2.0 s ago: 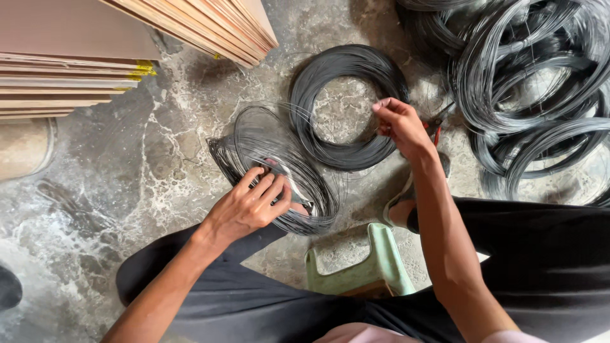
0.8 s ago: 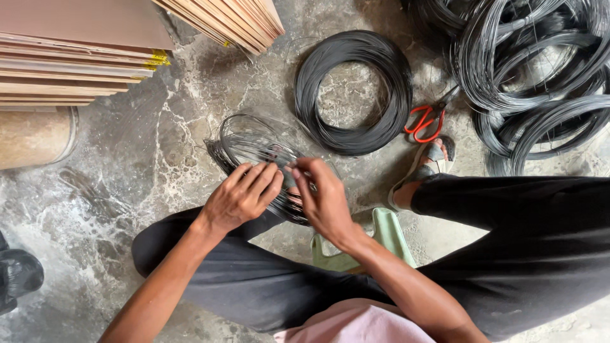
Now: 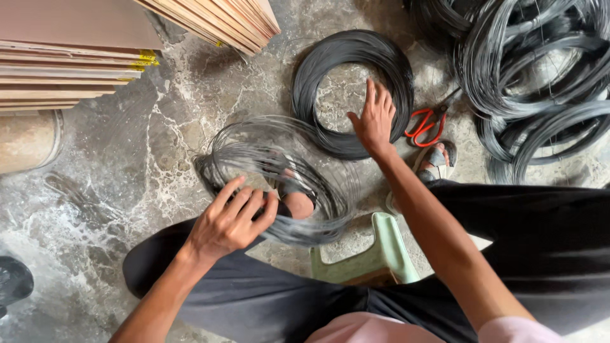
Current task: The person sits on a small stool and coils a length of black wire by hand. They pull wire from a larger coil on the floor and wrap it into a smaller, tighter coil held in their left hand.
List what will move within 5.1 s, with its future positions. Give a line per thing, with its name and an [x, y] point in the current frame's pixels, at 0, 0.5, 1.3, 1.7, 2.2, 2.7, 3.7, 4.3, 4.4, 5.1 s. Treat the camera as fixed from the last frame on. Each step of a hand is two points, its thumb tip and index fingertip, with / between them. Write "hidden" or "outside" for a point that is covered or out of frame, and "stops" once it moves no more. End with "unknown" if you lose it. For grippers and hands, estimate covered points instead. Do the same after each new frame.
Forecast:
loose coil of thin black wire: [274, 183] [239, 163] [258, 178] [280, 184] [289, 188] [284, 154] [284, 166] [291, 181] [290, 180] [283, 162]
left hand: [266, 198]/[270, 197] [232, 184]/[242, 182] [257, 191]/[258, 191] [286, 189]/[290, 186] [291, 192]/[291, 184] [289, 171]/[295, 169] [288, 177]/[290, 177] [285, 187]/[295, 188] [284, 183]/[293, 186] [277, 175]/[282, 174]
right hand: [350, 114]/[370, 80] [375, 90]/[378, 70] [375, 93]/[377, 99] [302, 180]/[302, 181] [316, 178]/[323, 182] [372, 93]/[384, 78] [369, 104]/[363, 108] [300, 193]/[301, 190] [297, 200]/[295, 198] [357, 102]/[372, 77]

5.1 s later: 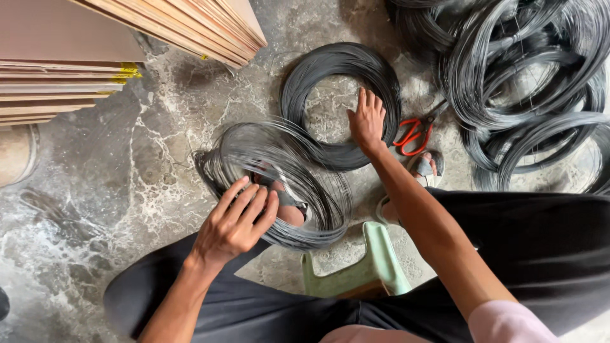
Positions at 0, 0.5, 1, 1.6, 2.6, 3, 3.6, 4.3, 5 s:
loose coil of thin black wire: [274, 185] [265, 161] [261, 197] [270, 235] [275, 180] [275, 168] [274, 166] [271, 170] [272, 203]
left hand: [269, 199]/[274, 197] [268, 181]/[271, 176] [257, 207]/[261, 204] [277, 243]/[288, 234] [280, 195]/[285, 193] [270, 186]/[282, 182] [265, 183]/[278, 180] [272, 185]/[279, 182] [278, 210]/[284, 206]
right hand: [348, 112]/[362, 88] [361, 98]/[368, 86] [378, 99]/[379, 108] [291, 237]/[287, 231] [362, 102]/[372, 89] [353, 102]/[360, 99] [359, 99]/[361, 100] [349, 108]/[353, 108] [293, 203]/[296, 197]

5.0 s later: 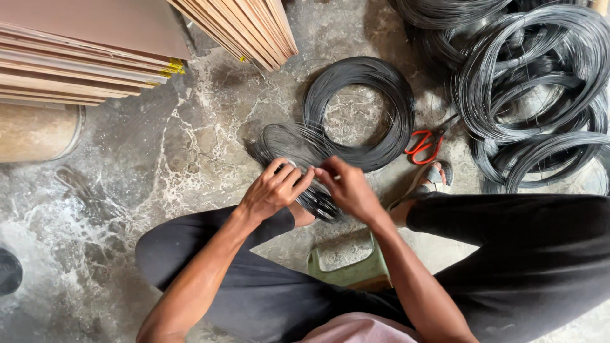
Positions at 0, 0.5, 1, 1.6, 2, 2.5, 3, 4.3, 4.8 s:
loose coil of thin black wire: [297, 171] [306, 167] [298, 149] [300, 137] [294, 137] [291, 159] [298, 158] [278, 149] [286, 147]
left hand: [302, 176]/[308, 173] [309, 181]/[316, 162] [300, 164]/[303, 161] [294, 150]/[303, 147] [294, 151]/[300, 148] [296, 159]/[306, 151] [295, 162]/[302, 154] [283, 166]/[289, 160] [282, 161]/[290, 158]
right hand: [316, 174]/[318, 171] [303, 187]/[301, 188] [358, 127]/[361, 129] [371, 110]/[381, 95] [364, 109]/[367, 115] [313, 159]/[311, 158] [307, 173]/[301, 175] [367, 115]/[374, 91] [369, 106]/[374, 105]

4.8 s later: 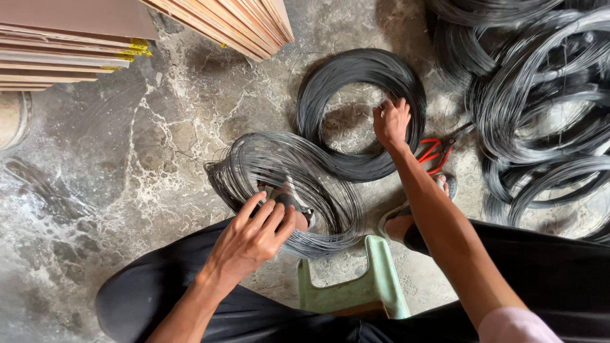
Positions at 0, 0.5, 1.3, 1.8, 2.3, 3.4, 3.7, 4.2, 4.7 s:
loose coil of thin black wire: [285, 194] [286, 208] [303, 214] [289, 195] [289, 200] [285, 208] [278, 203] [287, 194] [286, 200]
left hand: [279, 214]/[290, 209] [290, 218]/[292, 215] [298, 222]/[301, 217] [293, 215]/[297, 212] [294, 219]/[292, 214] [289, 219]/[292, 216] [280, 220]/[285, 216] [283, 214]/[291, 209] [293, 211]/[291, 203]
right hand: [377, 109]/[382, 107] [326, 188]/[325, 188] [351, 155]/[387, 119] [373, 120]/[392, 99] [359, 140]/[361, 142] [350, 139]/[390, 110] [364, 133]/[371, 119] [364, 118]/[368, 119] [327, 183]/[327, 191]

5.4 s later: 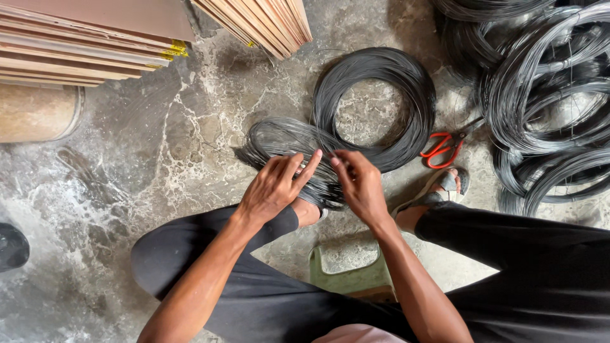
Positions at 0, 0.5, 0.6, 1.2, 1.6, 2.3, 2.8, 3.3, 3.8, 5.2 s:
loose coil of thin black wire: [297, 165] [303, 164] [302, 161] [298, 159] [293, 156] [295, 167] [311, 173] [270, 187] [264, 181] [296, 192]
left hand: [303, 169]/[317, 155] [306, 169]/[302, 165] [304, 168]/[302, 166] [299, 172]/[298, 170] [294, 178]/[299, 171] [301, 177]/[298, 175] [302, 185]/[307, 178] [254, 204]/[263, 205] [243, 207]/[254, 207] [287, 197]/[288, 199]
right hand: [332, 160]/[333, 153] [343, 149]/[369, 109] [372, 131]/[404, 82] [385, 101]/[395, 79] [396, 89]/[394, 82] [368, 131]/[364, 131] [303, 211]/[302, 195] [398, 114]/[404, 108] [396, 109]/[404, 95] [360, 142]/[359, 141]

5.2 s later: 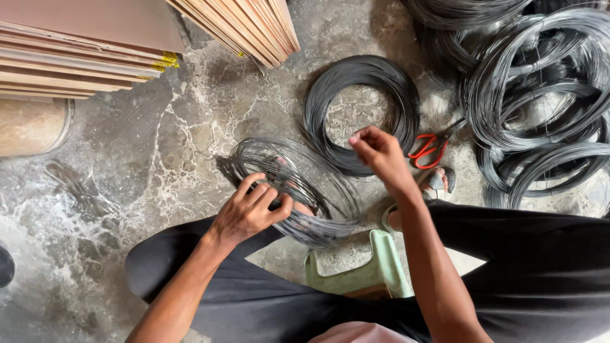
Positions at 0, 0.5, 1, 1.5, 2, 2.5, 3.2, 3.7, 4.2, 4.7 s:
loose coil of thin black wire: [291, 191] [287, 181] [291, 186] [293, 164] [291, 171] [293, 205] [287, 244] [303, 213] [293, 196] [289, 164]
left hand: [282, 197]/[283, 198] [281, 192]/[282, 188] [288, 194]/[292, 190] [292, 180]/[294, 178] [291, 186]/[293, 183] [292, 210]/[293, 206] [283, 237]/[288, 234] [299, 216]/[313, 199] [293, 200]/[298, 197] [281, 180]/[292, 178]
right hand: [350, 143]/[350, 142] [293, 201]/[290, 195] [350, 135]/[381, 102] [374, 112]/[389, 90] [372, 119]/[370, 122] [360, 149]/[354, 150] [342, 176]/[336, 174] [303, 219]/[303, 223] [362, 135]/[396, 106] [377, 106]/[389, 84]

